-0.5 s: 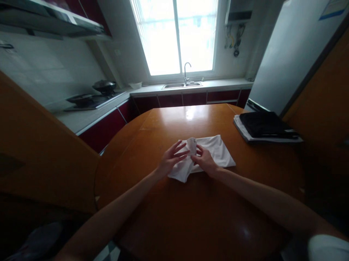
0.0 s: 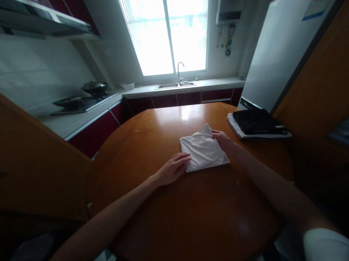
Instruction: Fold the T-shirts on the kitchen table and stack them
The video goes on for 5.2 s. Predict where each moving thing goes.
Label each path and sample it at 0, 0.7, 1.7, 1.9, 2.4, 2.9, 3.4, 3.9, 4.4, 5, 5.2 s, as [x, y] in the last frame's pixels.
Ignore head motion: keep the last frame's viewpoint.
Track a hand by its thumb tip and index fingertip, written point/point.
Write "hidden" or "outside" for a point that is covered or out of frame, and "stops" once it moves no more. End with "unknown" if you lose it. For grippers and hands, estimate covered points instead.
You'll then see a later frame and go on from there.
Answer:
small white T-shirt: [204, 151] [205, 151] [203, 146] [202, 145] [204, 143] [207, 154] [204, 152] stops
left hand: [186, 167]/[193, 160] [188, 173]/[197, 165] [222, 162]/[225, 160] [221, 159]/[221, 160] [215, 151]/[219, 153] [204, 149]/[203, 141] [190, 143]/[188, 136] [193, 163]/[199, 157] [195, 163]/[201, 155] [190, 167]/[201, 156] [190, 170]/[202, 157]
right hand: [212, 139]/[206, 134] [216, 141]/[211, 136] [214, 140]/[214, 138] [215, 139]/[214, 137] [216, 136]/[215, 135] [205, 141]/[207, 133] stops

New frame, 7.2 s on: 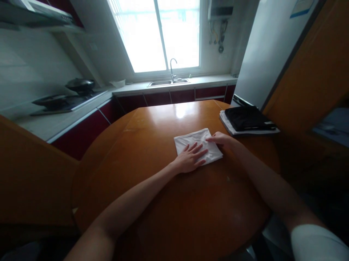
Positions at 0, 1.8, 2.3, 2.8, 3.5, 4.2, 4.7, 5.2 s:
small white T-shirt: [200, 145] [246, 102] [246, 97] [248, 112] [248, 114] stops
left hand: [205, 162]/[208, 151] [190, 141]/[190, 145] [190, 141]/[190, 145] [190, 141]/[190, 145] [191, 143]/[190, 146] [187, 140]/[189, 138] [179, 142]/[175, 133] unknown
right hand: [204, 141]/[210, 143] [252, 87]/[247, 92] [252, 81]/[244, 87] [257, 100]/[252, 105] unknown

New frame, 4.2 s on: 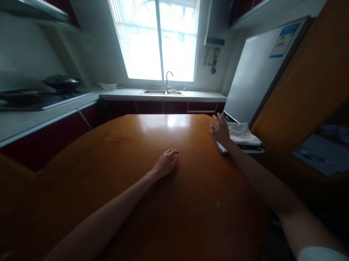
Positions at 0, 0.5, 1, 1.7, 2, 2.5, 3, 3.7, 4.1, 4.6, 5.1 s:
small white T-shirt: [240, 134] [240, 134] [240, 134] [240, 134] [240, 134] [235, 133] [233, 132] [178, 176] [171, 183] [172, 196] [168, 199]
left hand: [177, 156]/[179, 153] [169, 158]/[165, 146] unknown
right hand: [212, 123]/[213, 116] [173, 159]/[176, 148] [174, 161]/[176, 151] unknown

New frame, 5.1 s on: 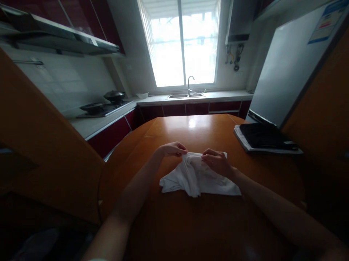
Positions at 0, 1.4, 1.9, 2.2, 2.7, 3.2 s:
small white T-shirt: [198, 175] [153, 96] [154, 117] [154, 135] stops
black T-shirt with white lettering and yellow print: [264, 136] [264, 136] [264, 136] [264, 136] [269, 130] [202, 163]
left hand: [189, 155]/[187, 155] [144, 75]/[144, 73] unknown
right hand: [203, 160]/[201, 162] [217, 159]/[212, 159] [217, 159]/[212, 160] [222, 145]/[220, 146] [259, 135]/[257, 137] [208, 153]/[205, 155]

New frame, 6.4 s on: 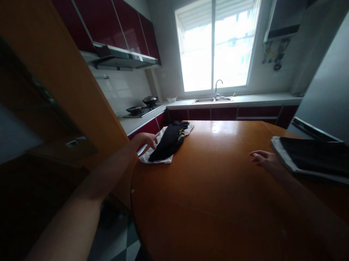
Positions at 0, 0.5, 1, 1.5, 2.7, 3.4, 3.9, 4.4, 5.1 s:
black T-shirt with gray stripes: [316, 155] [330, 153] [268, 175] [241, 181] [248, 166] [224, 171] [200, 99] [175, 132] [176, 135]
large white T-shirt: [283, 155] [283, 155] [283, 155] [283, 155] [283, 155] [283, 155] [283, 155] [283, 155] [327, 157]
left hand: [164, 138]/[160, 136] [183, 151]/[183, 146] [178, 147]/[177, 141] [226, 157]/[228, 154] [228, 154]/[226, 154] [233, 166]/[243, 161] [186, 82]/[192, 77] [164, 129]/[162, 131] unknown
right hand: [254, 155]/[251, 155] [300, 159]/[306, 159] [248, 157]/[248, 164] [251, 166]/[248, 166] [298, 140]/[293, 138] [245, 167]/[239, 161] [252, 158]/[246, 160] [250, 162]/[243, 164] [290, 159]/[294, 158]

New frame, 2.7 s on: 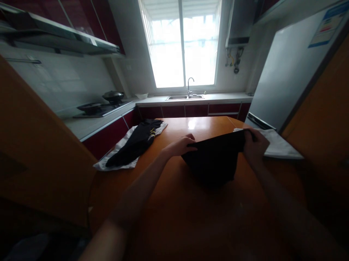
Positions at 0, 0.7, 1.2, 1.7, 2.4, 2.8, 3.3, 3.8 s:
black T-shirt with gray stripes: [214, 158] [193, 167] [168, 97] [143, 133] [145, 136] stops
large white T-shirt: [276, 145] [276, 145] [276, 145] [276, 145] [267, 141] [259, 142] [195, 173] [195, 176]
left hand: [198, 149]/[195, 150] [201, 160]/[210, 154] [151, 78]/[156, 72] [128, 131]/[126, 133] unknown
right hand: [247, 131]/[244, 130] [210, 159]/[206, 155] [217, 150]/[213, 153] [215, 154]/[210, 157] [245, 147]/[247, 145] [232, 141]/[230, 143] [210, 156]/[207, 155] [211, 158]/[207, 149]

